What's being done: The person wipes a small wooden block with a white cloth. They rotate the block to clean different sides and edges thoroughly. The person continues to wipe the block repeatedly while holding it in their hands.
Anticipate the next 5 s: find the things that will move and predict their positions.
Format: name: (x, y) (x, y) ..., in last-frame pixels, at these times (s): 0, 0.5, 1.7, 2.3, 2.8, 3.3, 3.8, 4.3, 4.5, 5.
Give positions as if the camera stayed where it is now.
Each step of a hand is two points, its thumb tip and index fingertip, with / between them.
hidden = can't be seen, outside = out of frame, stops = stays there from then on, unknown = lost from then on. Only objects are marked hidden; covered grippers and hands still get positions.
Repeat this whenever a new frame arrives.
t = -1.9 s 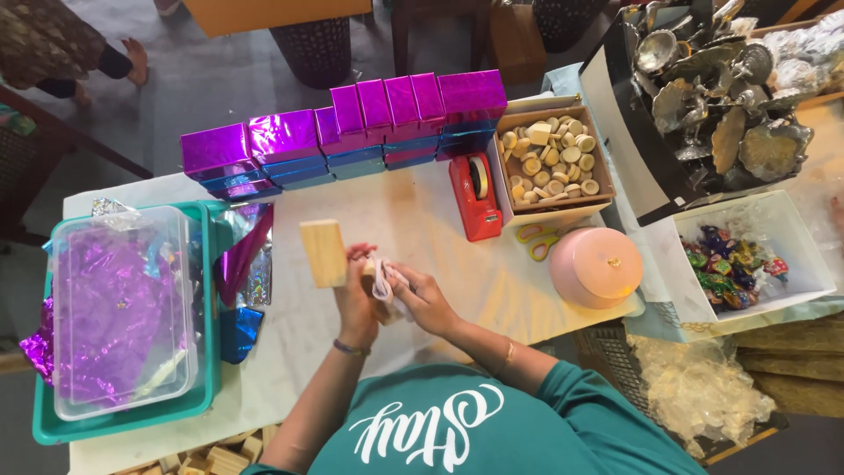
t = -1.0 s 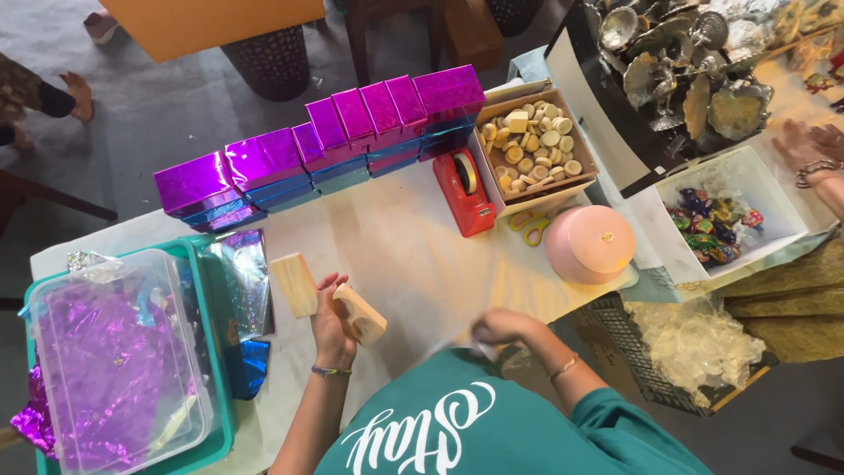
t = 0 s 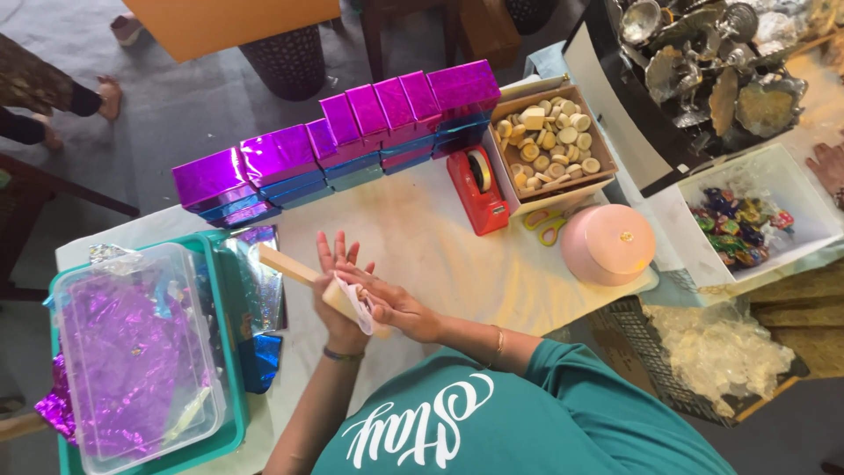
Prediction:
small wooden block with swivel lid: (330, 292) (351, 291) (336, 287) (333, 284) (344, 277) (365, 281) (372, 268) (367, 266) (359, 264) (384, 281)
white cloth: (357, 303) (369, 293) (386, 306) (388, 303) (394, 295) (397, 293) (414, 269) (399, 278) (391, 269) (415, 287)
left hand: (322, 271)/(324, 233) (344, 278)/(319, 244) (329, 277)/(300, 252) (331, 272)/(309, 250) (341, 262)/(325, 240) (368, 268)/(368, 259) (379, 267)/(385, 253) (364, 267)/(375, 256) (365, 262)/(373, 254) (418, 299)/(412, 290)
right hand: (372, 307)/(342, 276) (377, 297)/(357, 274) (386, 308)/(379, 312) (386, 305)/(382, 311) (396, 295)/(389, 302) (397, 289)/(383, 287) (411, 272)/(407, 280) (413, 295)/(401, 254) (404, 281)/(392, 248) (417, 270)/(399, 271)

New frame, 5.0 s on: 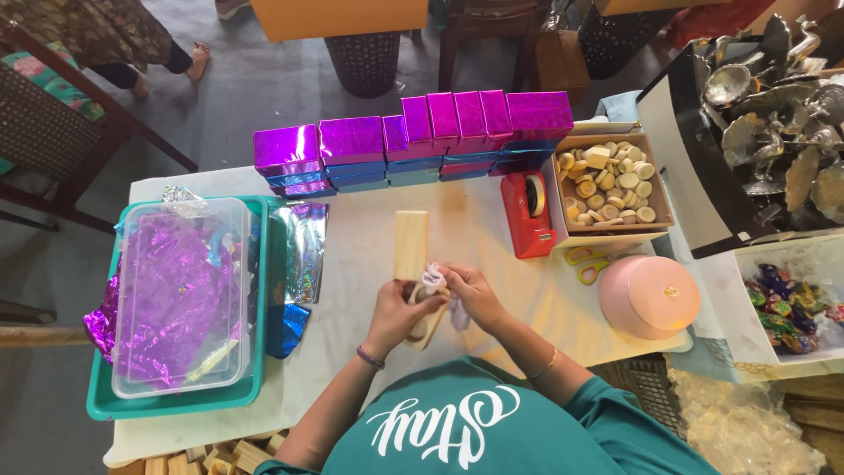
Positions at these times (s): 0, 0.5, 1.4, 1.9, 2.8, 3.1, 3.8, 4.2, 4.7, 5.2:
small wooden block with swivel lid: (413, 274) (425, 275) (409, 271) (392, 258) (387, 263) (368, 256) (396, 268) (386, 261) (388, 263) (394, 264)
white cloth: (439, 288) (454, 292) (445, 280) (446, 271) (414, 241) (411, 265) (413, 244) (423, 251) (437, 286) (438, 252)
left hand: (442, 299)/(437, 290) (449, 309)/(441, 292) (442, 295)/(429, 289) (420, 263)/(420, 263) (415, 255)/(410, 240) (394, 246)/(390, 234) (412, 260)/(417, 240) (395, 247)/(409, 244) (393, 250)/(395, 244) (401, 252)/(414, 265)
right hand: (446, 272)/(427, 270) (447, 275)/(432, 273) (448, 276)/(436, 271) (444, 264)/(434, 257) (433, 265)/(427, 230) (435, 282)/(418, 256) (429, 252)/(419, 233) (435, 271)/(420, 263) (438, 264)/(421, 258) (457, 267)/(448, 249)

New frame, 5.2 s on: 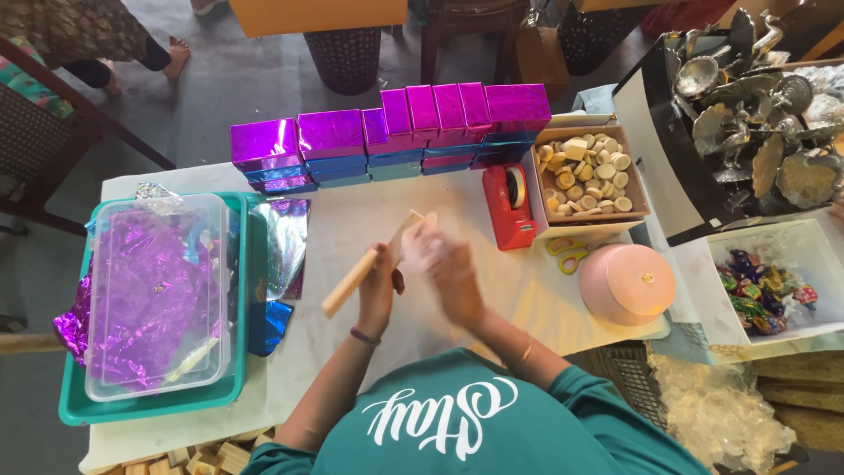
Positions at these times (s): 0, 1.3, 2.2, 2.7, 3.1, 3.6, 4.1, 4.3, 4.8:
small wooden block with swivel lid: (376, 259) (394, 260) (404, 272) (412, 280) (412, 286) (416, 284) (424, 258) (426, 266) (419, 271)
white cloth: (419, 245) (417, 260) (435, 251) (463, 261) (459, 263) (462, 262) (447, 276) (461, 240) (453, 248)
left hand: (383, 246)/(397, 259) (398, 254)/(416, 244) (413, 263)/(429, 258) (412, 261)/(438, 258) (413, 264)/(440, 272) (429, 265)/(442, 267) (437, 246)/(433, 225) (434, 253)/(440, 235) (432, 260)/(429, 242)
right hand: (439, 260)/(430, 242) (429, 270)/(422, 245) (434, 240)/(426, 231) (458, 233)/(458, 238) (458, 247)/(454, 247) (454, 225)/(444, 237) (458, 247)/(455, 223) (476, 237)/(458, 227) (481, 227)/(447, 225)

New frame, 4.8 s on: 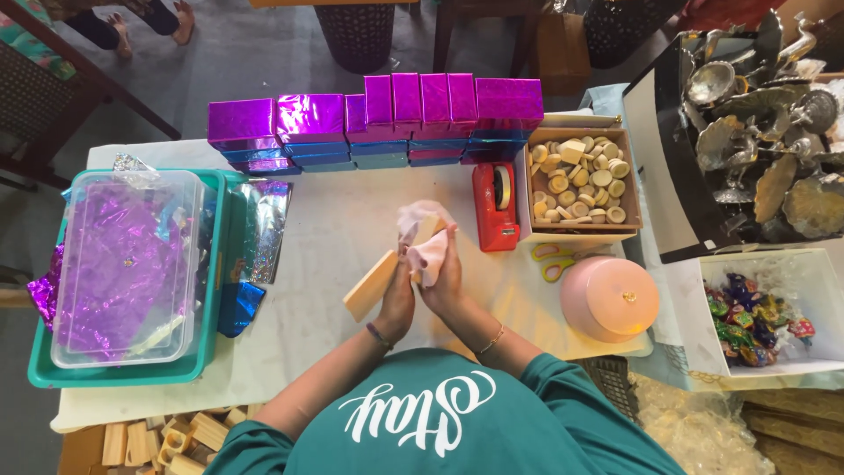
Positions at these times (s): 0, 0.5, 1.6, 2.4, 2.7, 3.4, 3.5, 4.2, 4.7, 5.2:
small wooden block with swivel lid: (392, 265) (375, 239) (387, 257) (396, 254) (395, 255) (397, 255) (397, 256) (398, 259) (411, 251) (416, 256)
white cloth: (426, 245) (417, 280) (416, 257) (414, 268) (415, 270) (416, 275) (417, 275) (440, 244) (424, 254) (442, 213)
left hand: (404, 255)/(407, 236) (379, 230)/(388, 221) (399, 248)/(415, 254) (404, 255)/(419, 268) (407, 255)/(421, 273) (406, 257)/(420, 276) (406, 257)/(419, 276) (405, 256)/(418, 272) (419, 257)/(406, 214) (422, 263)/(415, 219)
right hand: (456, 226)/(423, 221) (415, 254)/(409, 255) (411, 240)/(405, 213) (409, 256)/(414, 247) (428, 242)/(426, 236) (421, 262)/(421, 238) (418, 270)/(415, 246) (441, 234)/(433, 226) (437, 243)/(423, 224) (451, 222)/(436, 206)

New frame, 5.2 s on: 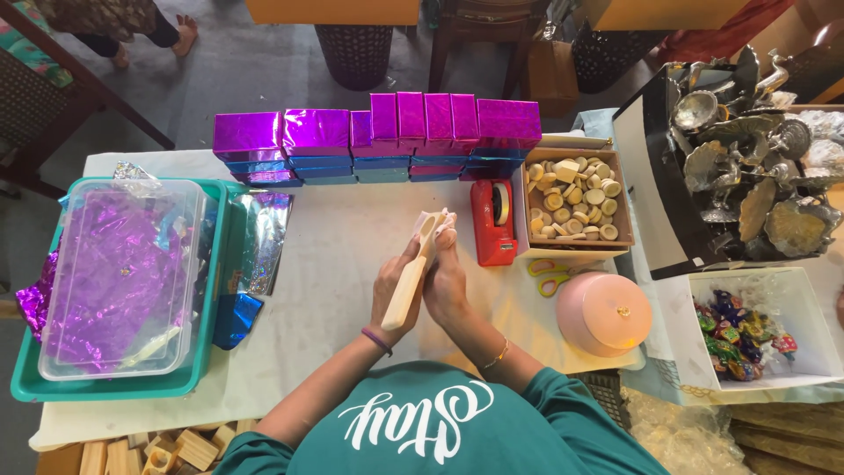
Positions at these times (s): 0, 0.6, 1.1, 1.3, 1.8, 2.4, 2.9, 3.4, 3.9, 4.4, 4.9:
small wooden block with swivel lid: (415, 267) (391, 253) (376, 251) (390, 266) (386, 258) (412, 263) (397, 262) (389, 270) (393, 267) (378, 259) (356, 255)
white cloth: (440, 226) (450, 241) (389, 269) (394, 279) (398, 282) (408, 305) (410, 274) (395, 280) (408, 312) (402, 286) (380, 300)
left hand: (421, 274)/(415, 230) (382, 254)/(394, 242) (368, 239)/(387, 241) (384, 250)/(398, 260) (396, 266)/(389, 262) (417, 281)/(403, 259) (399, 259)/(403, 267) (380, 249)/(394, 260) (415, 275)/(395, 248) (397, 257)/(390, 234) (364, 247)/(372, 236)
right hand: (450, 233)/(434, 218) (454, 243)/(445, 234) (405, 285)/(392, 265) (409, 289)/(393, 281) (395, 285)/(386, 274) (406, 285)/(396, 276) (404, 292)/(398, 286) (406, 297)/(396, 289) (404, 289)/(394, 283) (402, 280)/(396, 274) (395, 314)/(382, 302)

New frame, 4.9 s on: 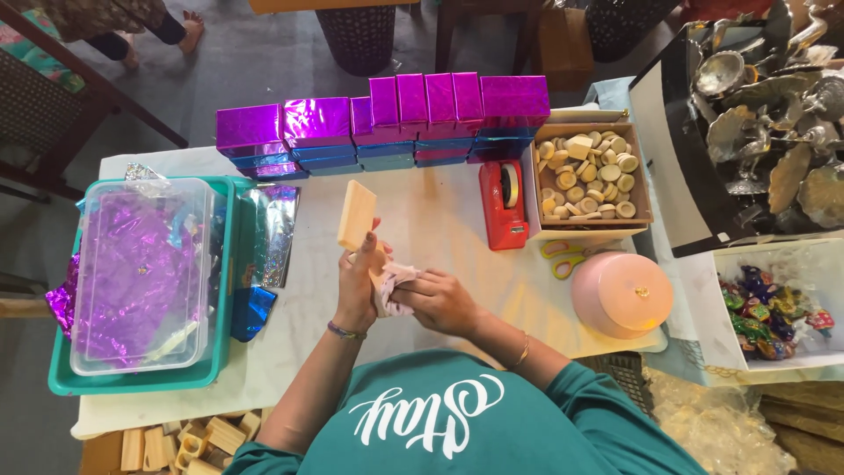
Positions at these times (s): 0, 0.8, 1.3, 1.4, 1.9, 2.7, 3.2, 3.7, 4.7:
small wooden block with swivel lid: (367, 244) (388, 246) (394, 247) (398, 248) (396, 249) (385, 246) (395, 254) (388, 248) (395, 259)
white cloth: (392, 288) (408, 289) (408, 256) (415, 248) (412, 252) (399, 283) (411, 316) (402, 298) (425, 298)
left hand: (373, 235)/(382, 223) (405, 241)/(400, 246) (397, 234)/(409, 237) (410, 242)/(413, 243) (415, 246)/(413, 240) (377, 232)/(392, 238) (417, 259)/(389, 241) (401, 244)/(399, 250) (418, 265)/(396, 236)
right hand: (408, 301)/(394, 290) (412, 301)/(406, 298) (415, 276)/(406, 266) (414, 275)/(404, 267) (414, 274)/(407, 268) (410, 294)/(403, 284) (403, 299)/(395, 296) (412, 312)/(406, 306) (415, 275)/(401, 257)

